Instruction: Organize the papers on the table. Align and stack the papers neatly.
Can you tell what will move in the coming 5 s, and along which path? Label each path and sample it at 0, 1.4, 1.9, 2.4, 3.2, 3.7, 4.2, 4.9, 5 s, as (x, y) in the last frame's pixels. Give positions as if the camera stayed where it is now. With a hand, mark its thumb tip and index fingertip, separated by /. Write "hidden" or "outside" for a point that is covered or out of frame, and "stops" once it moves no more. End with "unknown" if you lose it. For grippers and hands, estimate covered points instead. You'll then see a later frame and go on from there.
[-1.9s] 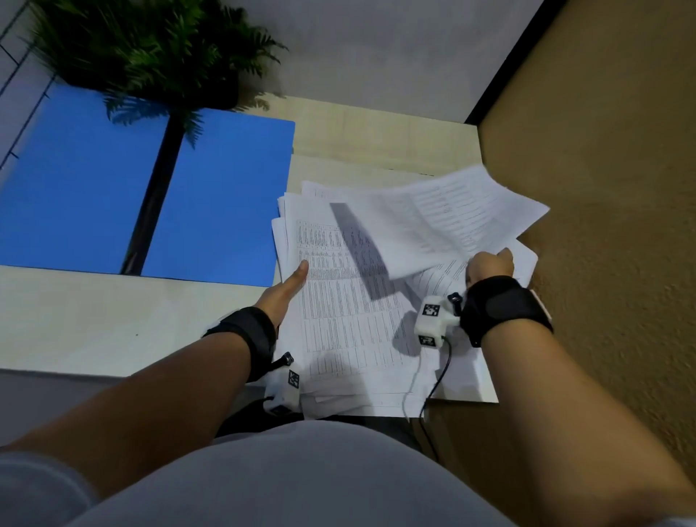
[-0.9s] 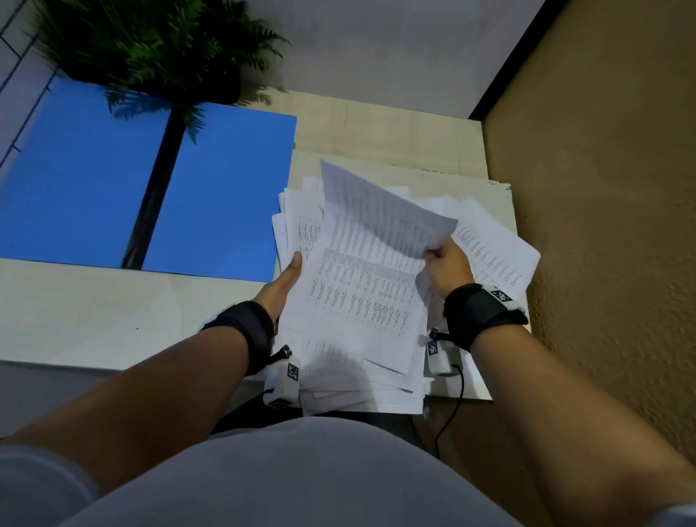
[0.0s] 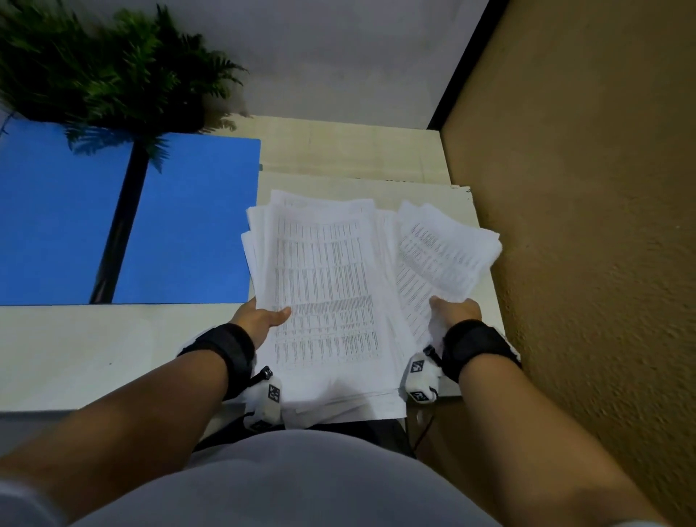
stack of printed white papers: (337, 299) (352, 294) (354, 285) (391, 153) (386, 208) (380, 209) (383, 216) (379, 214) (376, 216)
left hand: (291, 312)/(281, 300) (276, 271)/(275, 271) (318, 284)/(310, 257) (344, 181)/(325, 148) (338, 181)/(322, 130) (333, 119)/(304, 67) (328, 92)/(307, 79) (308, 97)/(314, 104) (293, 99)/(301, 109)
right hand: (428, 298)/(438, 298) (427, 288)/(421, 282) (385, 283)/(418, 271) (431, 200)/(445, 172) (514, 170)/(514, 147) (486, 154)/(502, 120) (516, 167)/(515, 160) (490, 170)/(489, 146) (489, 169)/(488, 148)

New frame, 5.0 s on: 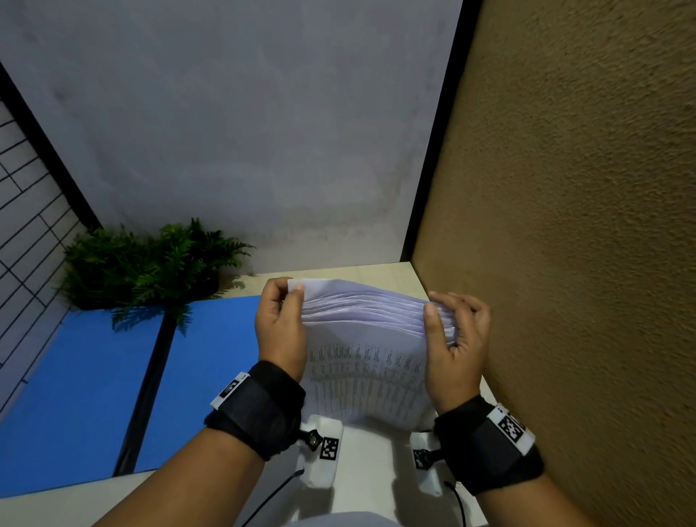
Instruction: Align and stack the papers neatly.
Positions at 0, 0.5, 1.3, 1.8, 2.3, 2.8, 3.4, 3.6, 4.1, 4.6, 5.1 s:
stack of printed white papers: (364, 353) (368, 354) (372, 351) (375, 350) (375, 355) (376, 355) (375, 361) (371, 353) (373, 354) (372, 340) (364, 347)
left hand: (298, 283)/(303, 290) (329, 286)/(315, 289) (352, 344)/(335, 310) (350, 331)/(331, 293) (354, 338)/(328, 295) (356, 336)/(329, 296) (326, 288)/(331, 286) (350, 314)/(331, 289) (355, 343)/(345, 317) (350, 314)/(336, 301) (353, 336)/(335, 302)
right hand: (432, 310)/(429, 295) (399, 329)/(414, 308) (398, 353)/(415, 317) (422, 313)/(464, 273) (443, 305)/(439, 303) (453, 312)/(453, 289) (421, 322)/(439, 298) (408, 326)/(422, 300) (391, 358)/(405, 333) (404, 316)/(422, 297) (400, 318)/(408, 301)

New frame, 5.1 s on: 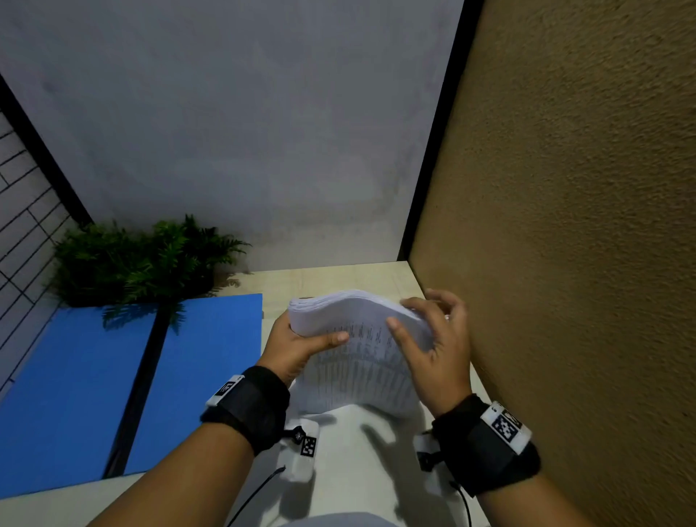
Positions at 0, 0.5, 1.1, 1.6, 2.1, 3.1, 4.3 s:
stack of printed white papers: (360, 351) (359, 345) (363, 349) (366, 348) (346, 289) (364, 360) (365, 374)
left hand: (349, 339)/(331, 303) (346, 338)/(323, 296) (341, 338)/(332, 316) (338, 335)/(330, 312) (289, 274)/(296, 270) (310, 348)/(295, 341) (311, 366)/(303, 356)
right hand: (398, 323)/(406, 304) (392, 321)/(438, 278) (387, 343)/(398, 314) (391, 356)/(401, 322) (415, 349)/(414, 334) (427, 359)/(435, 349) (404, 369)/(395, 352)

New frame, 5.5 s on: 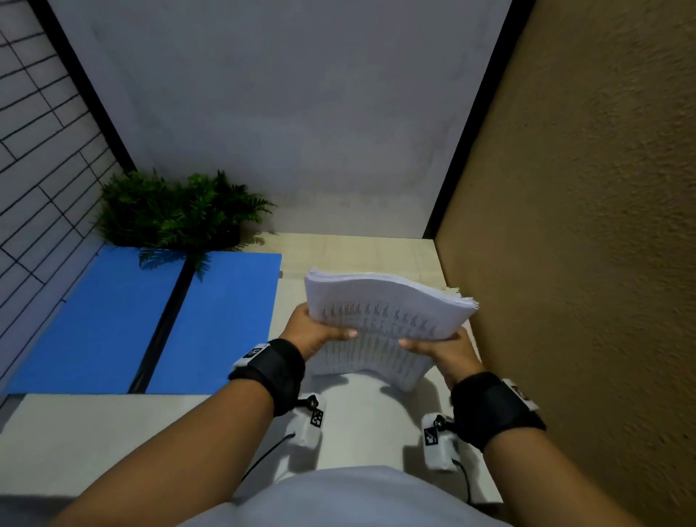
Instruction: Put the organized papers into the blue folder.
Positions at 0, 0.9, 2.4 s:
stack of printed white papers: (376, 327) (288, 304) (225, 353)
blue folder with black spine: (166, 321) (151, 315) (103, 364)
left hand: (356, 333)/(346, 310) (161, 344)/(153, 353) (57, 361)/(45, 357)
right hand: (398, 344)/(408, 317) (315, 340)/(318, 326) (244, 370)/(267, 360)

